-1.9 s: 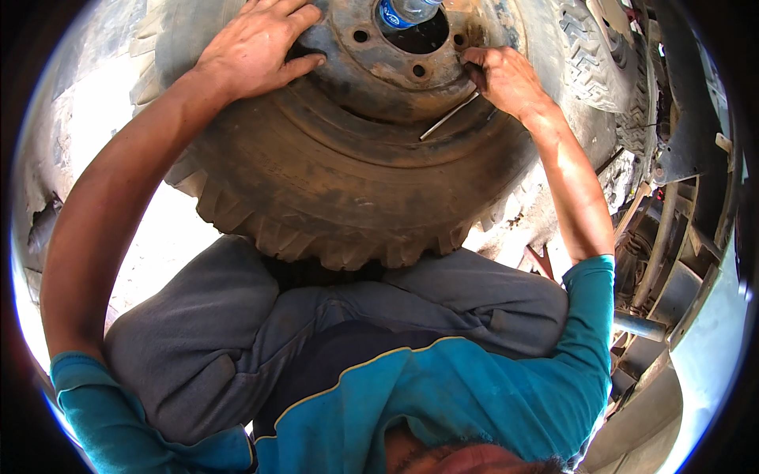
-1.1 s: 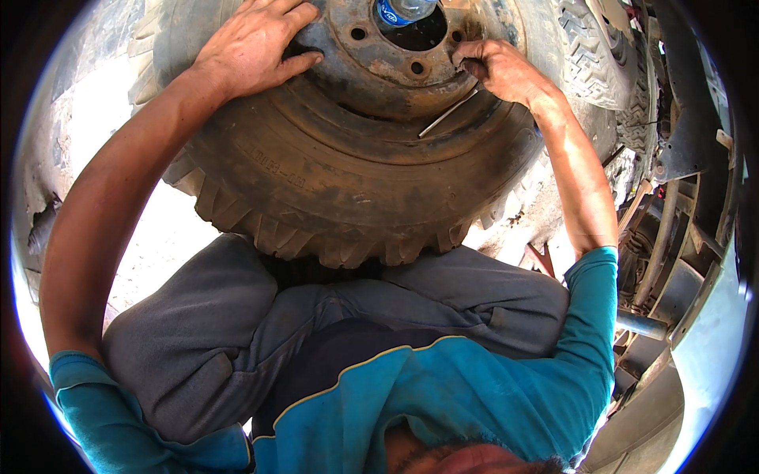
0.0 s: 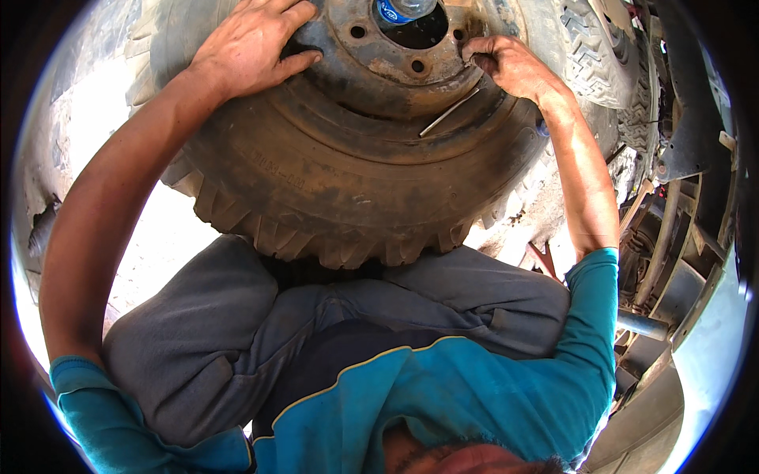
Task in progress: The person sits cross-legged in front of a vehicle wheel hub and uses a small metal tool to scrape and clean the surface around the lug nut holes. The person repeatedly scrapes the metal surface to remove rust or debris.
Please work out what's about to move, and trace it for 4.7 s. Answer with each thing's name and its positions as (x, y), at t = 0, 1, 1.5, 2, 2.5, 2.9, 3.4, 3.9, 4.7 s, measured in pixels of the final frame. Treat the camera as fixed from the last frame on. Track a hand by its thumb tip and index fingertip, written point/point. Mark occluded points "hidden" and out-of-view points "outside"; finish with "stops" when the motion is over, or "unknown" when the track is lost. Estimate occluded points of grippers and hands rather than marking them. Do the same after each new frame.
small metal scraper tool: (467, 63) (468, 64) (464, 67) (465, 68) (467, 66) (469, 64) (470, 61) (468, 63) (482, 54)
right hand: (477, 63)/(464, 53) (476, 64)/(464, 55) (473, 67)/(460, 56) (472, 67)/(458, 58) (469, 68)/(455, 60) (474, 66)/(459, 57) (482, 60)/(469, 51) (478, 62)/(466, 51) (492, 50)/(478, 41)

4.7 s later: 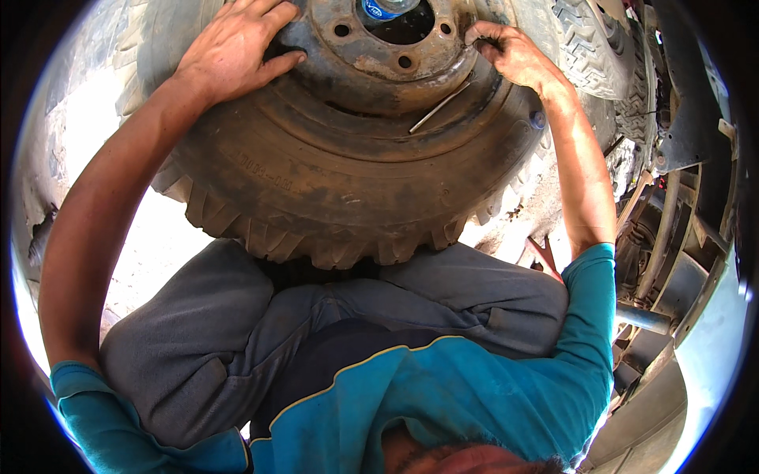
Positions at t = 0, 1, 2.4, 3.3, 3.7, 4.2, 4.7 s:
right hand: (481, 42)/(466, 33) (470, 44)/(454, 35) (467, 40)/(454, 31) (463, 44)/(442, 37) (462, 44)/(445, 34) (472, 34)/(448, 26) (471, 37)/(453, 25)

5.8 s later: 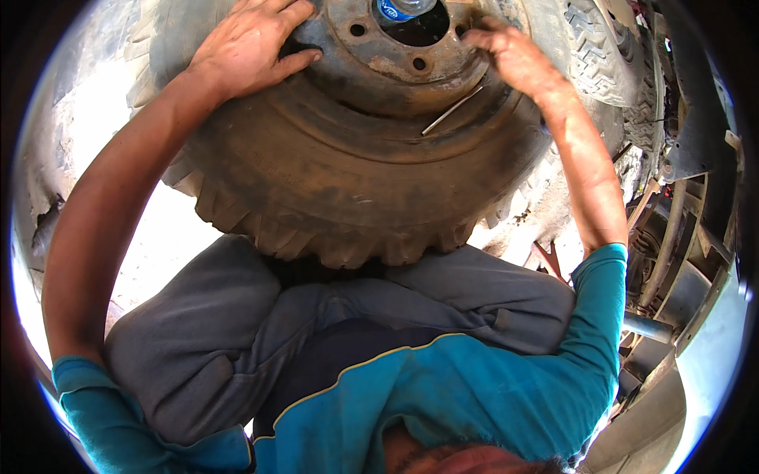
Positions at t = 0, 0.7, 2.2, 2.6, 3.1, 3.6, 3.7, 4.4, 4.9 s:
small metal scraper tool: hidden hidden (501, 52) (500, 71) (465, 77) (408, 89) (387, 78) (310, 55) (313, 48)
left hand: (312, 51)/(303, 13) (309, 53)/(300, 16) (301, 48)/(302, 11) (297, 54)/(301, 14) (326, 55)/(328, 22) (391, 98)/(393, 86) (376, 90)/(375, 81) (301, 62)/(293, 49) (300, 54)/(293, 43)
right hand: (490, 46)/(467, 35) (492, 41)/(467, 30) (507, 60)/(497, 43) (508, 83)/(503, 70) (472, 86)/(467, 82) (428, 95)/(417, 88) (426, 69)/(415, 67) outside (474, 24)/(464, 5)

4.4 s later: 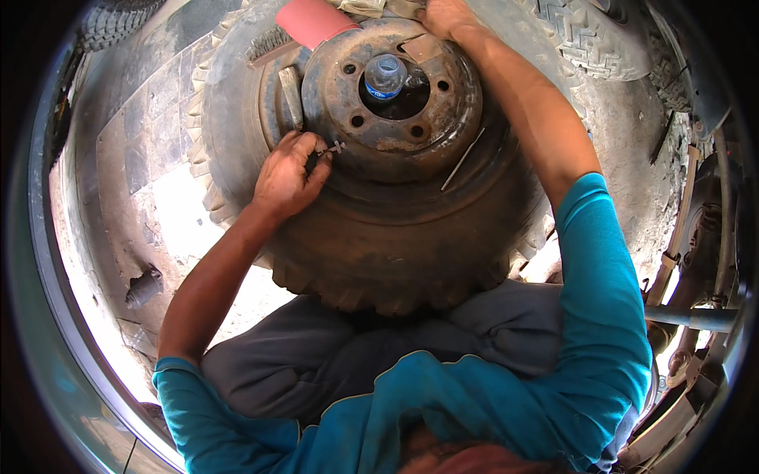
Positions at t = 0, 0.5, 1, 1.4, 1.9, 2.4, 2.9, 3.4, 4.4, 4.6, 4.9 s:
small metal scraper tool: (332, 149) (334, 143) (331, 140) (319, 127) (318, 124) (317, 125) (316, 125) (313, 126) (316, 124) stops
dirty yellowish rag: (409, 9) (431, 41) (459, 86) (464, 81) (432, 143) (447, 111) (416, 148) (430, 122) (457, 109) (409, 167) (421, 160)
left hand: (327, 158)/(319, 148) (325, 150)/(318, 143) (323, 150)/(313, 139) (315, 138)/(305, 129) (312, 136)/(303, 130) (313, 136)/(304, 132) (311, 137)/(303, 132) (308, 138)/(300, 133) (310, 136)/(303, 132) stops
right hand: (419, 10)/outside (458, 71)/(440, 57) (472, 111)/(470, 106) (482, 103)/(482, 83) (452, 137)/(438, 111) (461, 128)/(450, 105) (441, 146)/(424, 126) (458, 126)/(447, 106) (472, 133)/(460, 107) (445, 172)/(430, 147) (450, 173)/(435, 151)

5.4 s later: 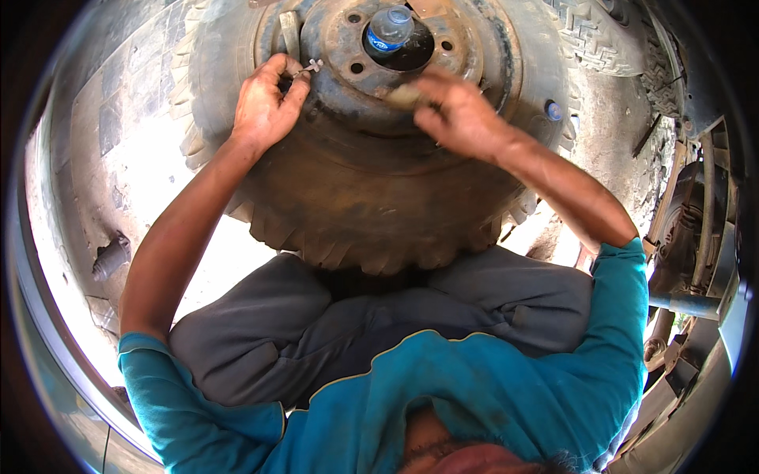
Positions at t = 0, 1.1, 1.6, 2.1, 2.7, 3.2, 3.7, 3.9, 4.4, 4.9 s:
small metal scraper tool: (310, 68) (295, 59) stops
dirty yellowish rag: (403, 96) (412, 96) (430, 71) (419, 94) (451, 60) (402, 95) (435, 66) (396, 92) (397, 61) (344, 79)
left hand: (304, 78)/(297, 77) (289, 66)/(284, 70) stops
right hand: (421, 113)/(418, 94) (423, 90)/(396, 88) (452, 83)/(420, 77) (441, 95)/(418, 89) (447, 75)/(437, 54) (421, 101)/(413, 82) (440, 77)/(426, 64) (415, 92)/(401, 73) (397, 72)/(390, 55) (355, 83)/(349, 67)

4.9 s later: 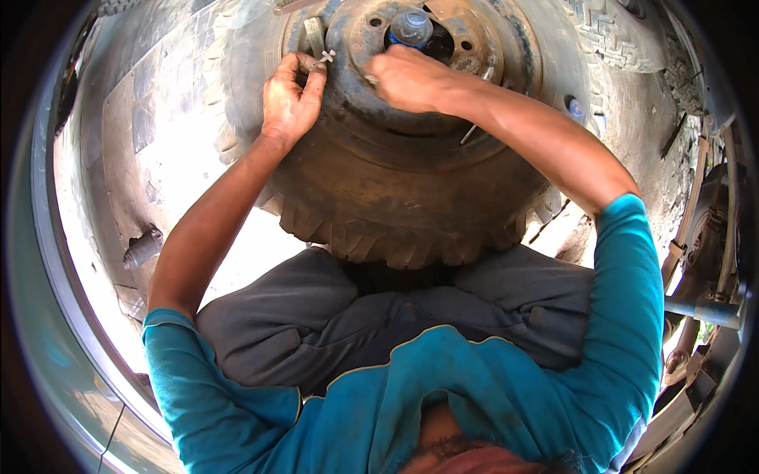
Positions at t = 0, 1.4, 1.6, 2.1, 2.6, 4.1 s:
small metal scraper tool: (325, 58) (325, 58) (323, 57) (321, 59) (325, 58) (366, 86)
dirty yellowish rag: (371, 79) (371, 68) (365, 59) (450, 93) (469, 68) (443, 9)
left hand: (322, 67)/(316, 71) (322, 67)/(316, 70) (321, 65)/(314, 69) (317, 67)/(312, 71) (320, 66)/(313, 70) (358, 98)/(356, 94)
right hand: (382, 83)/(376, 68) (380, 61)/(360, 54) (383, 69)/(366, 60) (465, 94)/(443, 91) (482, 76)/(461, 65) (452, 31)/(445, 18)

